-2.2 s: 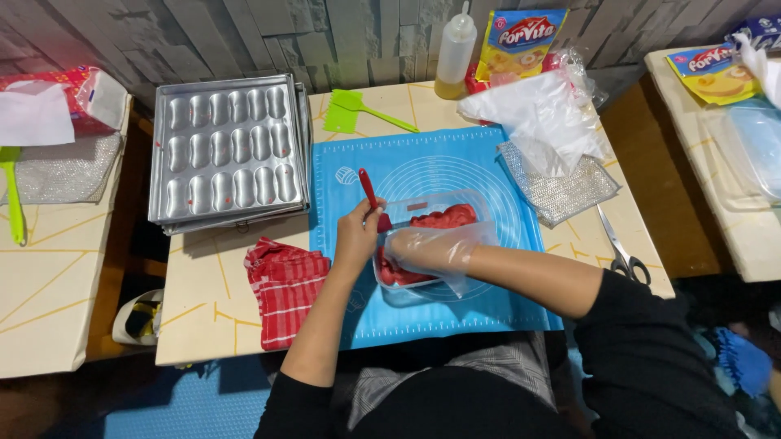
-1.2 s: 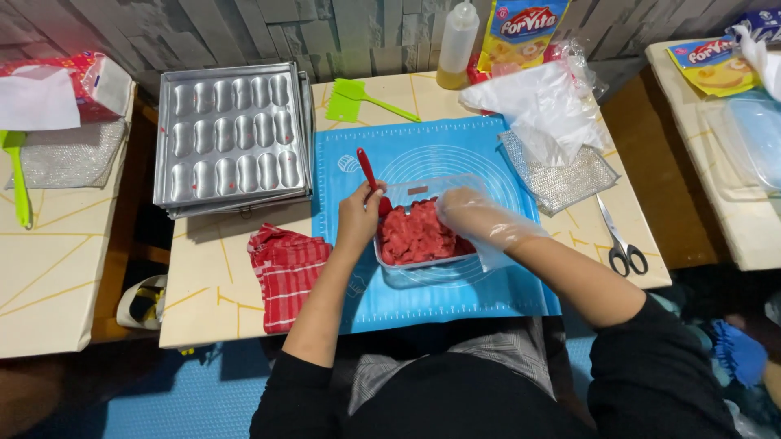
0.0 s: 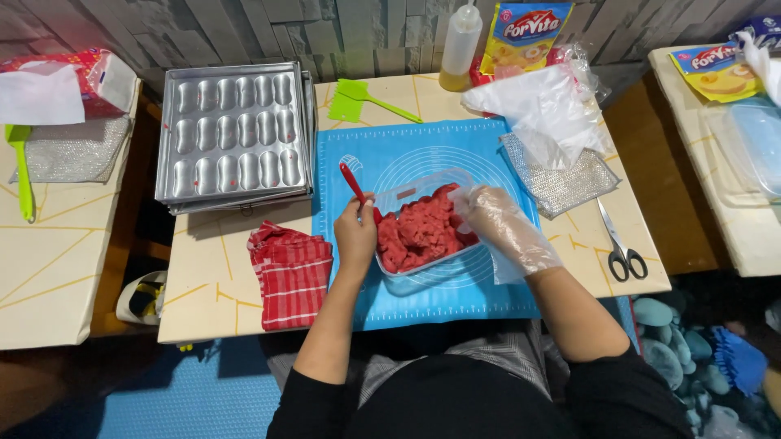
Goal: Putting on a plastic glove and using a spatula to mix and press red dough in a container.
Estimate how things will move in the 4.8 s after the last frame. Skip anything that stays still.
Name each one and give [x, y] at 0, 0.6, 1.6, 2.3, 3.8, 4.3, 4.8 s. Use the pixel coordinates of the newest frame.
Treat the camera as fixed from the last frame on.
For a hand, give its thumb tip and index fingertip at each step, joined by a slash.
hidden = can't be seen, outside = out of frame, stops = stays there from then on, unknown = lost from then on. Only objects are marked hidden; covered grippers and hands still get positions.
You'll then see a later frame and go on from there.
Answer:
right hand: [450, 214]/[454, 209] [426, 198]/[422, 188] [421, 176]/[425, 182] [400, 182]/[406, 192] [391, 216]/[405, 214] [400, 228]/[412, 228] [399, 216]/[413, 214]

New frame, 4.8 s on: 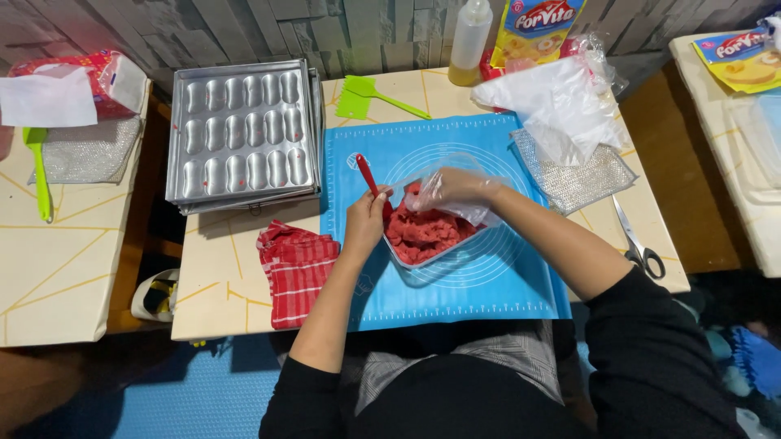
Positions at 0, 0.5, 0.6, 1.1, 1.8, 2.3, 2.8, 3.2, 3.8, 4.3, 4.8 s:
left hand: [382, 193]/[393, 189] [381, 192]/[390, 188] [382, 192]/[390, 189] [382, 204]/[378, 187] [521, 265]/[497, 251] [535, 296]/[526, 292] [423, 271]/[376, 207] [427, 274]/[392, 211] [427, 270]/[391, 210] [386, 199]/[359, 179] [386, 191]/[399, 188]
right hand: [407, 213]/[421, 211] [425, 239]/[434, 231] [424, 242]/[440, 232] [458, 167]/[440, 186] [532, 157]/[482, 145] [487, 150]/[458, 142] [473, 226]/[466, 218] [468, 216]/[463, 214] [420, 236]/[412, 224] [422, 212]/[423, 212] [420, 228]/[424, 218]

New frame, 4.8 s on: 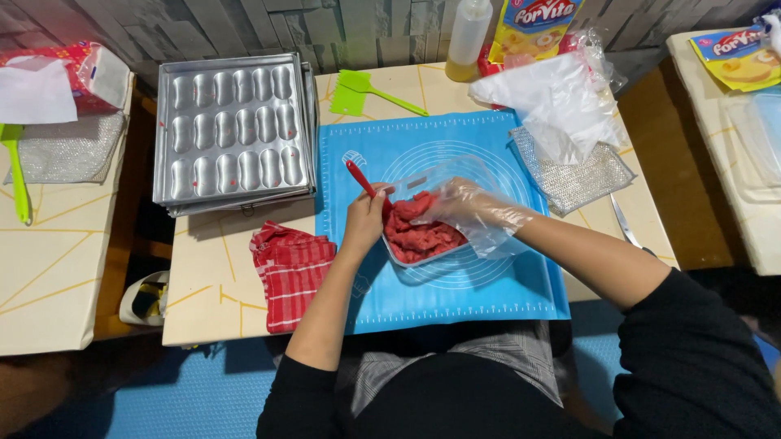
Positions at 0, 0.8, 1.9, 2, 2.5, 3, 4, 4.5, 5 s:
left hand: [381, 191]/[395, 188] [392, 183]/[400, 178] [499, 275]/[478, 253] [520, 273]/[500, 254] [505, 287]/[501, 277] [379, 182]/[391, 176] [382, 186]/[394, 183] stops
right hand: [417, 230]/[421, 219] [433, 217]/[432, 200] [545, 147]/[488, 132] [544, 154]/[499, 130] [474, 168]/[460, 162] [434, 214]/[425, 208] [466, 209]/[461, 208] [450, 228]/[450, 221] [446, 213]/[446, 211]

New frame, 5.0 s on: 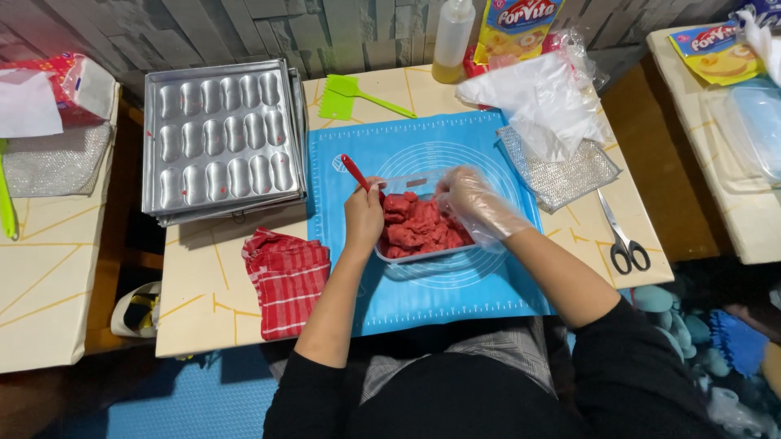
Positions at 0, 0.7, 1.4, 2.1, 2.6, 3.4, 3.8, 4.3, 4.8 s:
right hand: [437, 212]/[438, 211] [449, 222]/[446, 219] [439, 233]/[436, 229] [415, 221]/[414, 219] [429, 207]/[438, 207] [435, 190]/[438, 195] [425, 226]/[430, 215] [437, 194]/[440, 192] [430, 214]/[429, 212]

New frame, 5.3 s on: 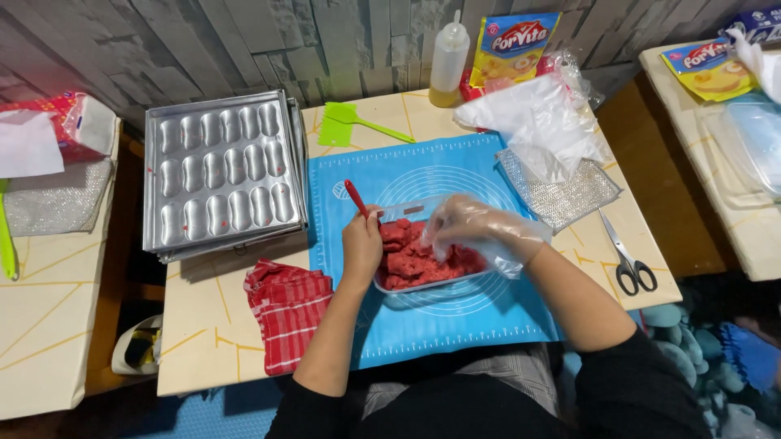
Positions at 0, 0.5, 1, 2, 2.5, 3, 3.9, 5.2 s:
red dough: [422, 256] [412, 248] [414, 242] [411, 243] [414, 241] [416, 242] [417, 250] [409, 259]
right hand: [432, 261]/[428, 251] [438, 228]/[436, 228] [468, 257]/[459, 242] [427, 216]/[430, 213] [432, 236]/[435, 231] [409, 213]/[411, 211] [421, 213]/[405, 226] [427, 264]/[431, 252]

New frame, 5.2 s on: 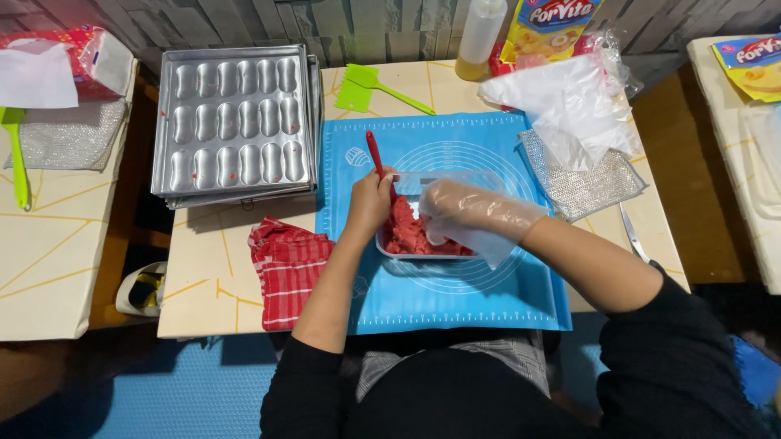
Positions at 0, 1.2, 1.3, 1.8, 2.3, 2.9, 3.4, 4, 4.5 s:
right hand: [431, 239]/[437, 228] [412, 217]/[412, 210] [399, 237]/[401, 234] [419, 247]/[423, 243] [423, 257]/[437, 242] [419, 251]/[419, 235] [394, 247]/[399, 234] [390, 237]/[400, 230] [382, 256]/[405, 258]

